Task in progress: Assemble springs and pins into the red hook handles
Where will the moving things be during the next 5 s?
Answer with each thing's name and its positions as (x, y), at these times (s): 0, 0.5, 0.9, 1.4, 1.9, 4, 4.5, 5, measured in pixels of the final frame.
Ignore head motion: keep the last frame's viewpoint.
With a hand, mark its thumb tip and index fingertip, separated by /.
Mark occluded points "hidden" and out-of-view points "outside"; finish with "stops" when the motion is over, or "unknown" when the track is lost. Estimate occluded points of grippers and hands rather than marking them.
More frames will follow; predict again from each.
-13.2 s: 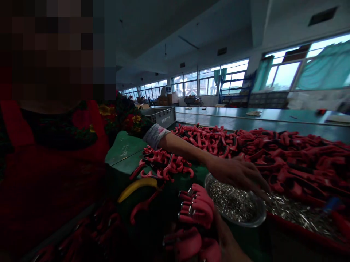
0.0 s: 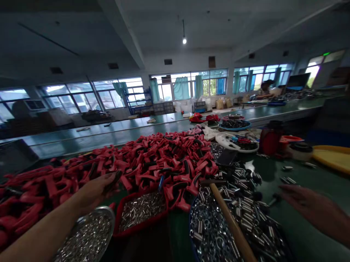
red hook handle with black grip: hidden hidden hidden (198, 208) (194, 195) outside outside outside
metal coil spring: hidden hidden hidden (256, 198) (251, 204) hidden (165, 255) outside
right hand: (283, 198)/(277, 191) (260, 184)/(258, 179) (251, 173)/(252, 176) (255, 193)/(249, 194) (254, 202)/(247, 199) unknown

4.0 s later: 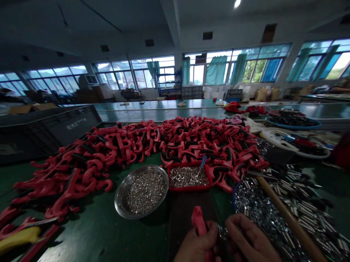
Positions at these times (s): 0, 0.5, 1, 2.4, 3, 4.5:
red hook handle with black grip: (200, 226) (198, 227) (209, 227) (205, 227) (204, 229) (201, 227)
metal coil spring: hidden (226, 216) (209, 218) (214, 214) (200, 207) (201, 213)
left hand: (218, 222)/(217, 233) (218, 225)/(216, 232) (216, 228)/(211, 227) (212, 232)/(218, 233) (211, 234)/(216, 230) (207, 215)/(211, 224)

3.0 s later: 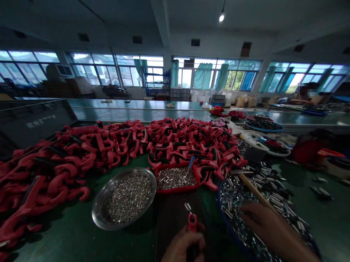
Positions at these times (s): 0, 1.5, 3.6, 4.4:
red hook handle with black grip: (192, 229) (189, 227) (182, 220) (180, 218)
metal coil spring: (188, 207) (190, 214) (184, 203) (181, 202)
left hand: (199, 233)/(203, 229) (196, 214)/(199, 223) (192, 215)/(194, 216) (189, 211)/(192, 213)
right hand: (242, 212)/(238, 213) (257, 180)/(260, 185) (200, 223)/(198, 224) (202, 219)/(193, 215)

